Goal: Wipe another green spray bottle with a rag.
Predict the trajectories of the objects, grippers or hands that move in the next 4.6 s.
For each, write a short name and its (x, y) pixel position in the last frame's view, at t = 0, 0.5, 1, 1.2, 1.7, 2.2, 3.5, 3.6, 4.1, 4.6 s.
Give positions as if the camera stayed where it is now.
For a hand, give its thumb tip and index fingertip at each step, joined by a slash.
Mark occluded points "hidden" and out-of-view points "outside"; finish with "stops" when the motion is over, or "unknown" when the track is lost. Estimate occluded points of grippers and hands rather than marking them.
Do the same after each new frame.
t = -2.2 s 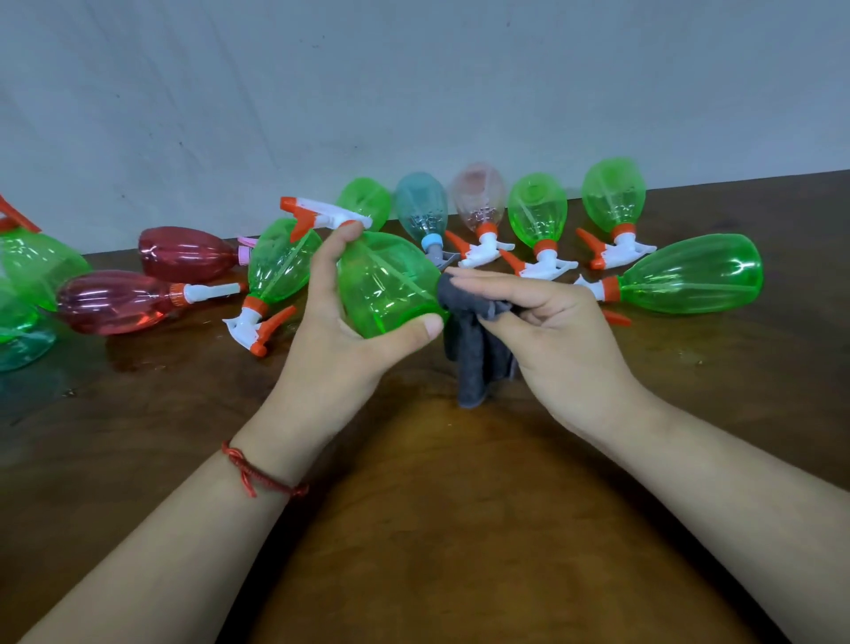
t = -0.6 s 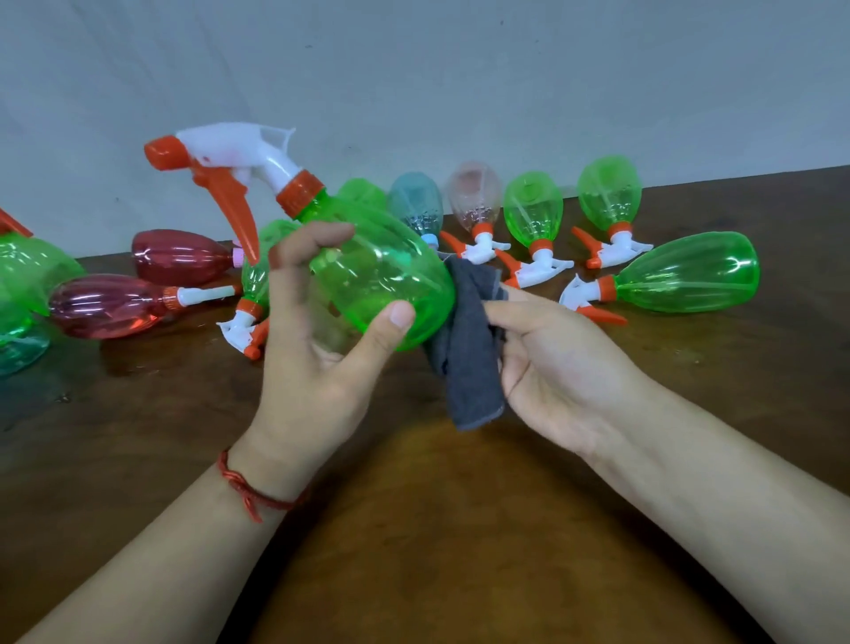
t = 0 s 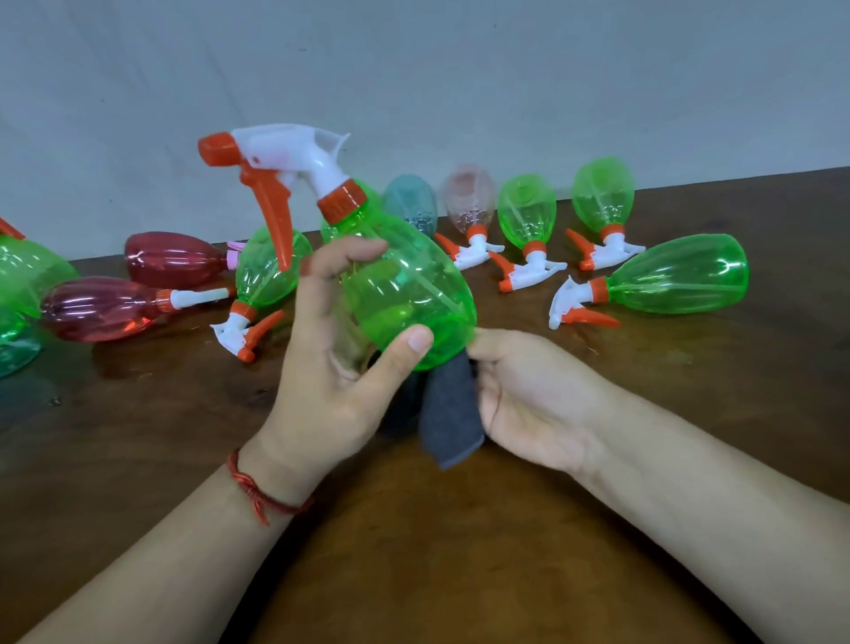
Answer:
green spray bottle with white and orange trigger: (396, 281) (402, 313) (409, 335) (421, 351) (419, 341) (451, 366) (432, 347) (429, 346) (428, 344) (437, 364)
dark gray rag: (445, 402) (506, 334) (562, 331) (554, 339) (542, 246) (485, 267) (501, 268) (509, 275) (494, 277) (516, 271)
left hand: (415, 325)/(376, 253) (406, 336)/(401, 261) (392, 364)/(386, 281) (393, 373)/(405, 292) (400, 343)/(415, 291) (474, 377)/(465, 307) (440, 340)/(434, 281) (435, 338)/(431, 280) (431, 338)/(428, 280) (444, 365)/(445, 303)
right hand: (438, 345)/(400, 335) (498, 264)/(475, 268) (535, 236)/(587, 280) (532, 241)/(568, 295) (555, 214)/(554, 165) (483, 271)/(464, 235) (532, 277)/(493, 255) (543, 274)/(504, 251) (520, 271)/(482, 237) (521, 260)/(498, 211)

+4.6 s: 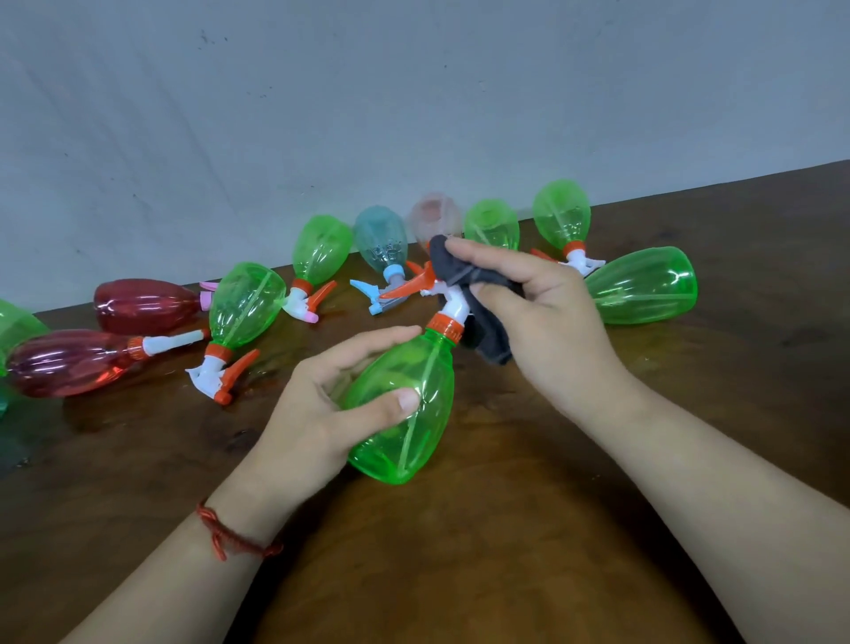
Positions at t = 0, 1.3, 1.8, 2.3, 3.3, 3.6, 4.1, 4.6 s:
green spray bottle with white and orange trigger: (409, 396) (404, 386) (375, 344) (368, 339) (378, 363) (393, 369) (388, 366) (387, 365)
dark gray rag: (478, 299) (487, 276) (462, 351) (450, 353) (527, 247) (457, 266) (450, 268) (438, 268)
left hand: (415, 396)/(413, 334) (413, 385)/(413, 324) (382, 343)/(360, 307) (342, 315)/(353, 340) (390, 366)/(376, 303) (406, 367)/(396, 303) (393, 360)/(385, 303) (401, 362)/(389, 308)
right hand: (482, 288)/(455, 245) (499, 271)/(475, 223) (458, 320)/(437, 283) (451, 322)/(428, 289) (545, 233)/(539, 200) (478, 286)/(458, 243) (484, 288)/(452, 252) (460, 301)/(420, 266)

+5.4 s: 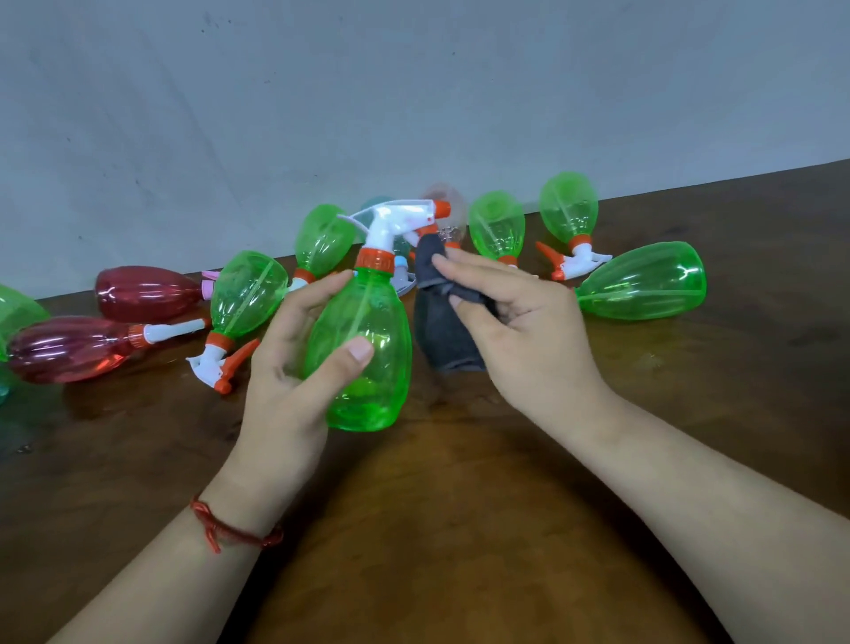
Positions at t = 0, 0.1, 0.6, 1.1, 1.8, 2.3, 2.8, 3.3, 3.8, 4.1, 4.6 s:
green spray bottle with white and orange trigger: (361, 341) (361, 343) (395, 369) (376, 351) (355, 335) (316, 335) outside outside outside stops
dark gray rag: (448, 312) (465, 325) (442, 267) (491, 274) (443, 360) (398, 367) outside outside outside (75, 543) (310, 402)
left hand: (363, 341)/(349, 279) (369, 345)/(352, 281) (424, 372)/(403, 304) (387, 351)/(376, 289) (359, 338)/(331, 300) (318, 365)/(270, 295) outside outside outside outside (266, 344)/(267, 339)
right hand: (461, 296)/(444, 258) (478, 295)/(453, 261) (457, 311)/(414, 283) (518, 259)/(497, 218) (443, 336)/(416, 294) (404, 345)/(362, 300) outside outside outside (63, 457)/(15, 452) (335, 351)/(303, 342)

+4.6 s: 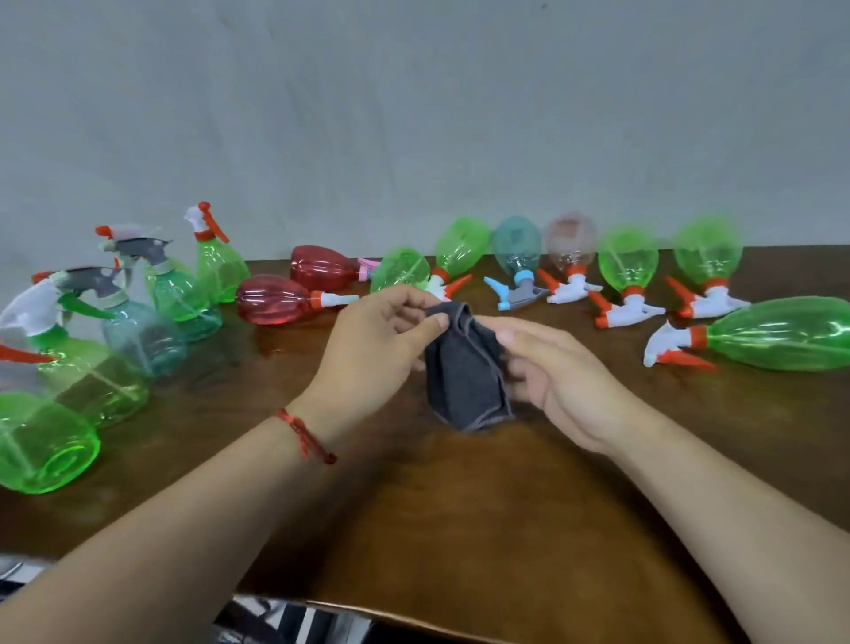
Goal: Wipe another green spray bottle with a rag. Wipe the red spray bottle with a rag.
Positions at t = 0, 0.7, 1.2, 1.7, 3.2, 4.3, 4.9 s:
dark gray rag: (466, 369) (507, 371) (528, 351) (561, 325) (553, 318) (533, 339) (524, 343)
red spray bottle with white and orange trigger: (279, 300) (285, 301) (328, 273) (494, 340) (516, 343) (489, 329) (475, 322)
left hand: (442, 319)/(446, 316) (328, 315)/(329, 281) (313, 236)/(305, 248) (499, 295)/(500, 274) (537, 403)/(512, 288) (528, 385)/(492, 277) (523, 371)/(472, 277)
right hand: (495, 334)/(467, 324) (511, 348)/(501, 328) (533, 323)/(526, 301) (569, 301)/(573, 280) (562, 313)/(535, 279) (562, 342)/(522, 305) (553, 353)/(511, 316)

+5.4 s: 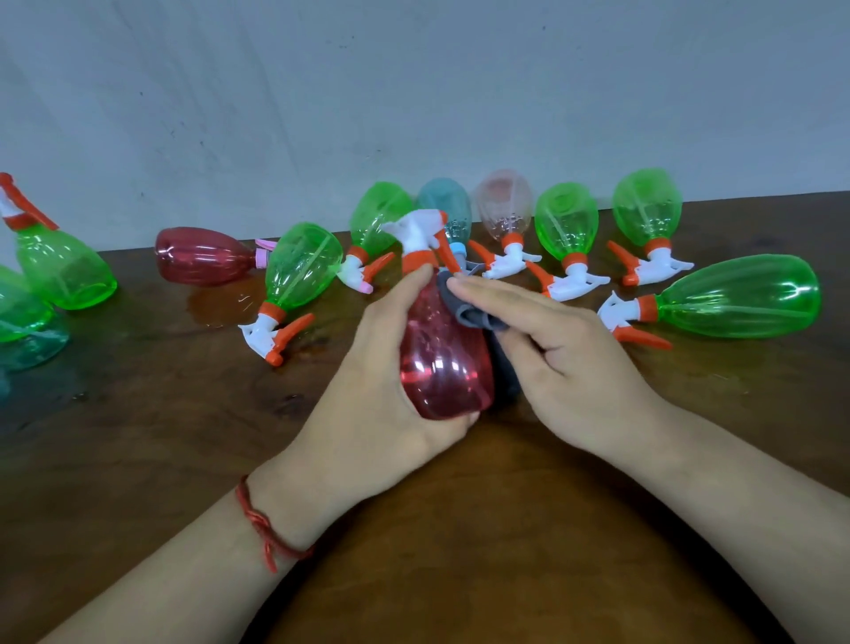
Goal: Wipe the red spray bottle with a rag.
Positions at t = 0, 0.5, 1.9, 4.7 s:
red spray bottle with white and orange trigger: (441, 345) (381, 310) (379, 305) (396, 311)
left hand: (480, 406)/(428, 270) (458, 375)/(373, 255) (458, 359)/(364, 249) (467, 371)/(384, 255)

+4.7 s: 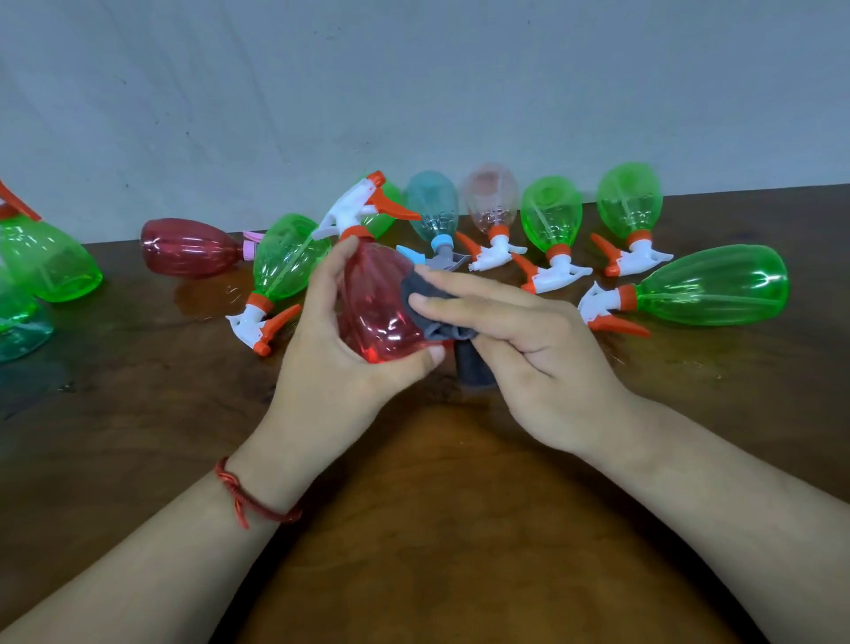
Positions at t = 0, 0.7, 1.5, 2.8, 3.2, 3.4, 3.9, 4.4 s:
dark gray rag: (446, 324) (492, 330) (453, 331) (451, 344) (501, 328) (505, 323) (461, 328) (493, 331)
red spray bottle with white and orange trigger: (381, 297) (436, 339) (374, 294) (362, 291) (434, 330) (422, 322) (392, 303) (424, 320)
left hand: (450, 356)/(369, 243) (476, 401)/(442, 265) (439, 345)/(353, 241) (430, 340)/(345, 237) (482, 405)/(427, 260) unknown
right hand: (483, 320)/(424, 292) (490, 303)/(446, 267) (479, 324)/(425, 287) (474, 336)/(416, 303) (487, 304)/(444, 265) (500, 299)/(451, 279) (481, 330)/(423, 291) (489, 306)/(446, 265)

